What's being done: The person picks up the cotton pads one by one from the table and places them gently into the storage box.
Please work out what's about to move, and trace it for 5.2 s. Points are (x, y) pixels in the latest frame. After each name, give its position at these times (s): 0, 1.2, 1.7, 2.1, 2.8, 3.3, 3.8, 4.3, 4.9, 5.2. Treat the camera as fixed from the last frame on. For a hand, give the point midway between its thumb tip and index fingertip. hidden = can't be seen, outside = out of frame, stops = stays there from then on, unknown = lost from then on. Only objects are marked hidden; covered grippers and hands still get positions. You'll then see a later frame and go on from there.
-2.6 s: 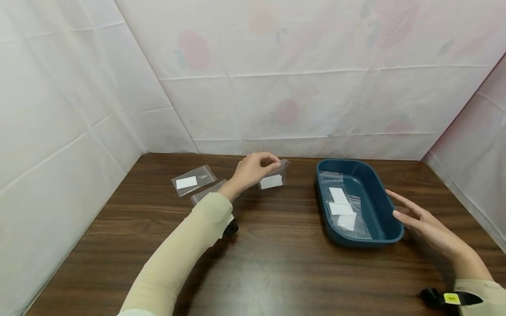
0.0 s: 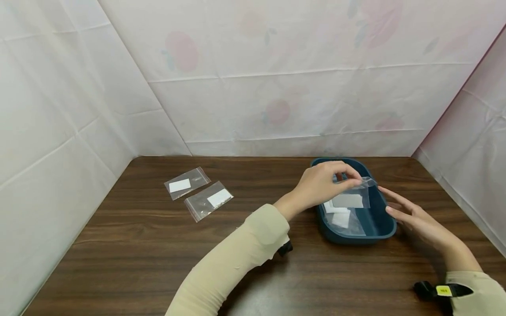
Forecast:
clear bag with white cotton pad: (350, 195) (358, 215) stops
left hand: (355, 183) (358, 201) (351, 197) (332, 200) (301, 207) (277, 206) (256, 206) (230, 207) (206, 207) (197, 208)

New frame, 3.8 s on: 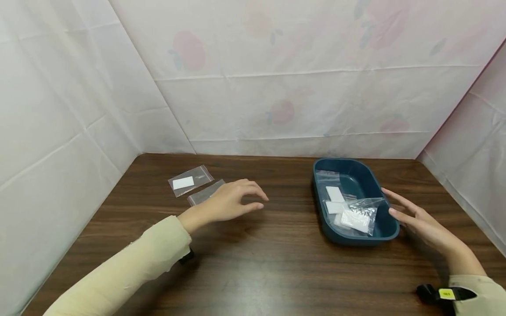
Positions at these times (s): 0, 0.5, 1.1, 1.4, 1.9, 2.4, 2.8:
left hand: (259, 205) (232, 205) (208, 205) (200, 206) stops

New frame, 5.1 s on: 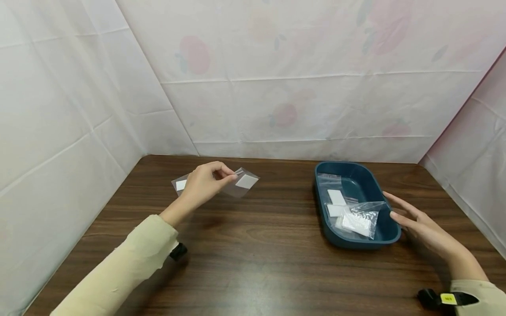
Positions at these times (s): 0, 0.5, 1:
clear bag with white cotton pad: (240, 183) (255, 180) (268, 175)
left hand: (228, 178) (239, 174) (250, 168)

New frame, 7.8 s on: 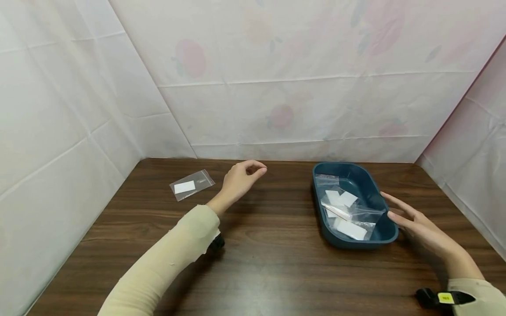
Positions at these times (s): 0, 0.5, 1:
left hand: (260, 169) (243, 163) (225, 162)

